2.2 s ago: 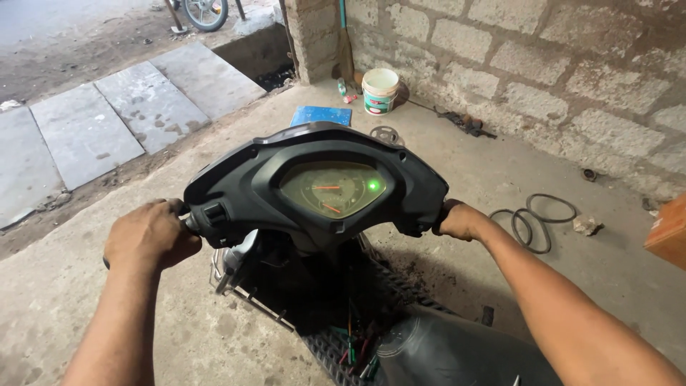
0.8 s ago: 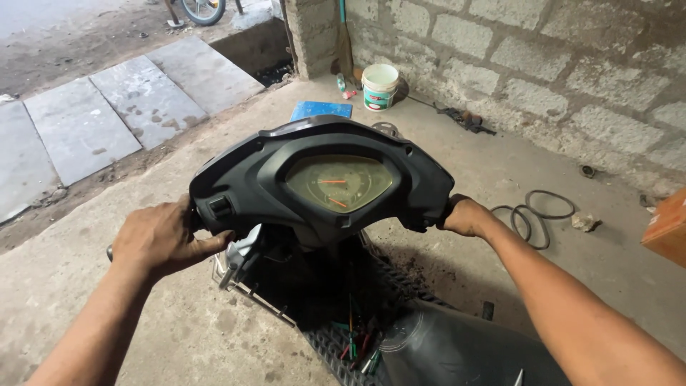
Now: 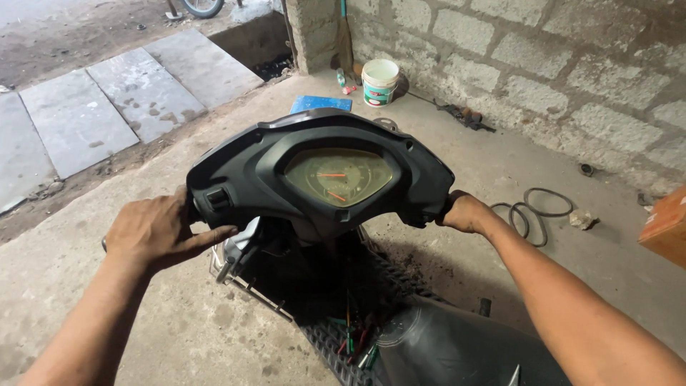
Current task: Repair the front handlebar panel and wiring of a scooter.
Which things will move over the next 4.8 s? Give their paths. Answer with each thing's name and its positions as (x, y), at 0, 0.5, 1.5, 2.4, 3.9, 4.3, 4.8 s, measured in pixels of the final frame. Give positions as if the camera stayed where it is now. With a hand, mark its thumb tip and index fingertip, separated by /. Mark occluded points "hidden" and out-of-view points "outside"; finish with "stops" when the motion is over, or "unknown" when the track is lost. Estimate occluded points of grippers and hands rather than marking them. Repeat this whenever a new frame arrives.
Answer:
short green wire: (340, 322) (340, 322) (340, 322) hidden (339, 306) (323, 313) (323, 311)
left hand: (234, 238)/(192, 199) (231, 246)/(185, 211) (218, 242)/(188, 203) (339, 358)/(324, 351) (281, 287)/(279, 267) (260, 249)/(256, 242) (261, 243)/(255, 242)
right hand: (437, 221)/(445, 216) (438, 220)/(446, 216) (439, 221)/(448, 217) (507, 203)/(503, 181) (328, 272)/(329, 273) (312, 274)/(310, 280) (313, 274)/(311, 281)

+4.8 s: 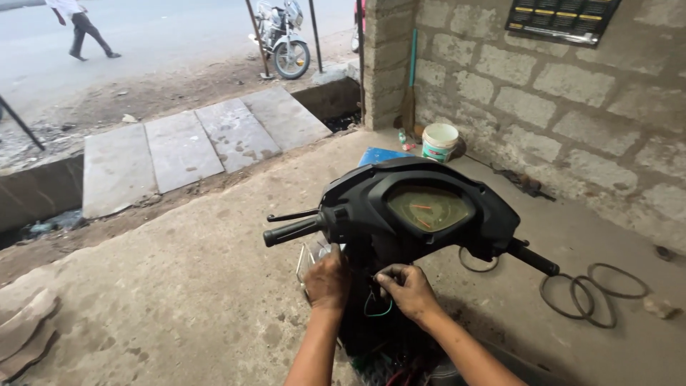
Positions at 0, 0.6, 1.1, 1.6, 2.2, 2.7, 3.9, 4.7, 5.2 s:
short green wire: (378, 313) (383, 313) hidden hidden hidden (363, 292) (388, 267) (367, 300) (372, 275)
left hand: (342, 252)/(336, 250) (339, 257)/(342, 248) (342, 258)/(345, 248) (346, 247)/(350, 255) (343, 250)/(352, 253) (352, 251)/(353, 253) (351, 247)/(351, 252) (356, 262)/(354, 253) (343, 244)/(353, 249)
right hand: (379, 277)/(377, 283) (382, 266)/(374, 275) (354, 245)/(360, 255) (357, 248)/(359, 259) (366, 266)/(362, 262) (362, 257)/(361, 253) (370, 287)/(376, 284) (365, 277)/(366, 278) (369, 286)/(374, 285)

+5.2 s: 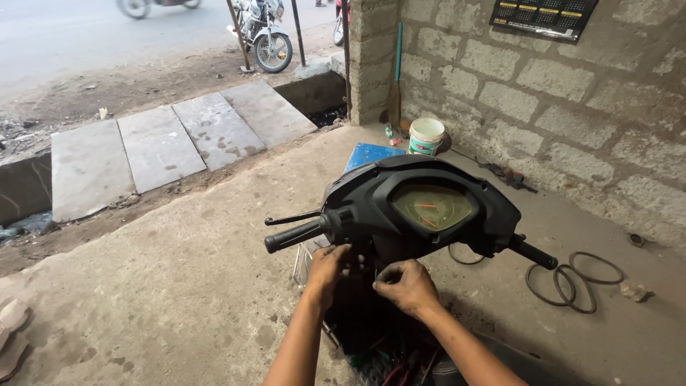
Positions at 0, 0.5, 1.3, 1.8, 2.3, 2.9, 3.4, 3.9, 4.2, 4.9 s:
short green wire: (376, 276) (374, 269) (358, 260) (358, 259) (357, 258) (371, 278) (375, 285) stops
left hand: (348, 246)/(357, 250) (341, 247)/(355, 247) (342, 249)/(349, 250) (344, 250)/(350, 253) (343, 249)/(352, 253) (354, 255)/(358, 254) (355, 257)/(357, 256) stops
right hand: (377, 288)/(381, 286) (371, 277)/(373, 283) (360, 263)/(359, 264) (359, 263)/(360, 266) (357, 261)/(361, 269) (384, 258)/(382, 274) (388, 274)/(386, 265) (395, 281)/(385, 262) (385, 269)/(382, 259) (373, 257)/(377, 260)

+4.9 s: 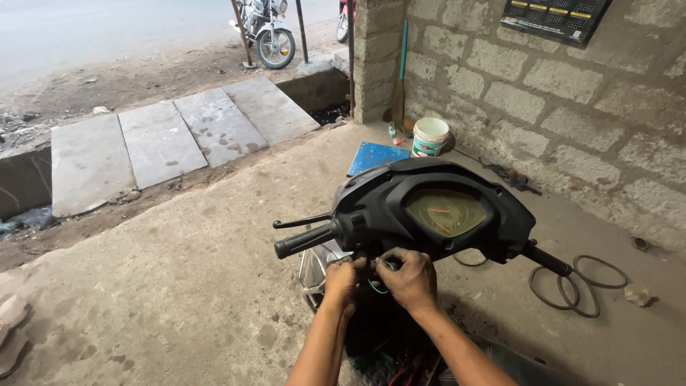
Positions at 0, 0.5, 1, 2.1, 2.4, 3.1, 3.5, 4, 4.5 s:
short green wire: (378, 289) (377, 292) (377, 294) (394, 312) (392, 308) (386, 307) (390, 305) (375, 313) (374, 303)
left hand: (362, 258)/(366, 259) (362, 260)/(366, 261) (361, 262)/(368, 261) (380, 281)/(382, 279) (370, 287)/(372, 283) (365, 293)/(367, 290) (366, 288)/(368, 284) (362, 287)/(363, 285) (363, 288)/(359, 286)
right hand: (377, 259)/(380, 262) (379, 258)/(381, 264) (380, 257)/(382, 265) (401, 279)/(399, 286) (438, 256)/(432, 258) (437, 246)/(437, 230) (427, 262)/(433, 253) (378, 289)/(373, 278) (374, 302)/(367, 282)

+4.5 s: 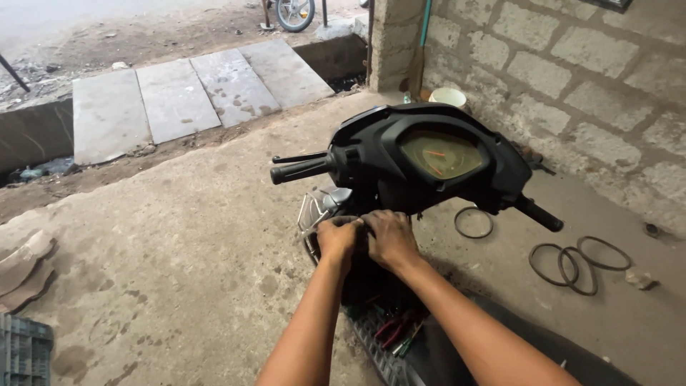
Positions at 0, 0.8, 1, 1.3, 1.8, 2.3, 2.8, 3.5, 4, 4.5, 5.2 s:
short green wire: (368, 234) (368, 220) (365, 211) (362, 227) (360, 223) (357, 222) (359, 225) (360, 232) (361, 236) (372, 207) (359, 235)
left hand: (360, 220)/(356, 220) (348, 208)/(348, 214) (336, 197)/(339, 207) (340, 189)/(340, 194) (349, 198)/(350, 199) (328, 194)/(332, 198) (342, 192)/(345, 202) (352, 196)/(348, 200) (344, 198)/(347, 199) (347, 197)/(348, 198) (349, 194)/(346, 196)
right hand: (369, 233)/(364, 216) (368, 223)/(368, 218) (366, 212)/(367, 208) (358, 208)/(362, 203) (357, 195)/(358, 199) (346, 193)/(354, 204) (355, 193)/(357, 198) (358, 211)/(357, 207) (360, 206)/(360, 206) (365, 198)/(361, 204) (357, 206)/(359, 207)

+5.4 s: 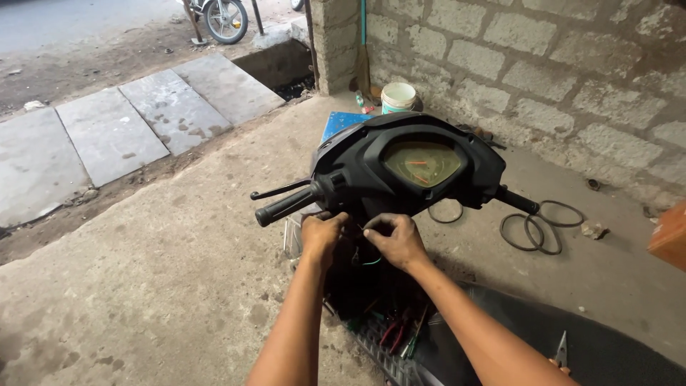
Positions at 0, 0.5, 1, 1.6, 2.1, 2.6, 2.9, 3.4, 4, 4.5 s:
short green wire: (372, 262) (358, 258) (354, 256) (357, 255) (356, 254) (356, 255) (357, 257) (369, 245) (391, 199) (394, 206)
left hand: (346, 213)/(344, 217) (334, 213)/(340, 216) (333, 214)/(340, 215) (334, 214)/(342, 215) (336, 214)/(342, 215) (336, 213)/(343, 215) (336, 214)/(343, 216) (359, 222)/(357, 221) (357, 223)/(350, 225) (330, 209)/(334, 215)
right hand: (366, 233)/(367, 232) (355, 224)/(355, 223) (352, 221)/(352, 220) (354, 220)/(354, 221) (352, 219)/(355, 222) (353, 220)/(356, 223) (356, 223)/(357, 224) (366, 230)/(364, 232) (368, 238)/(373, 231) (369, 239)/(374, 237)

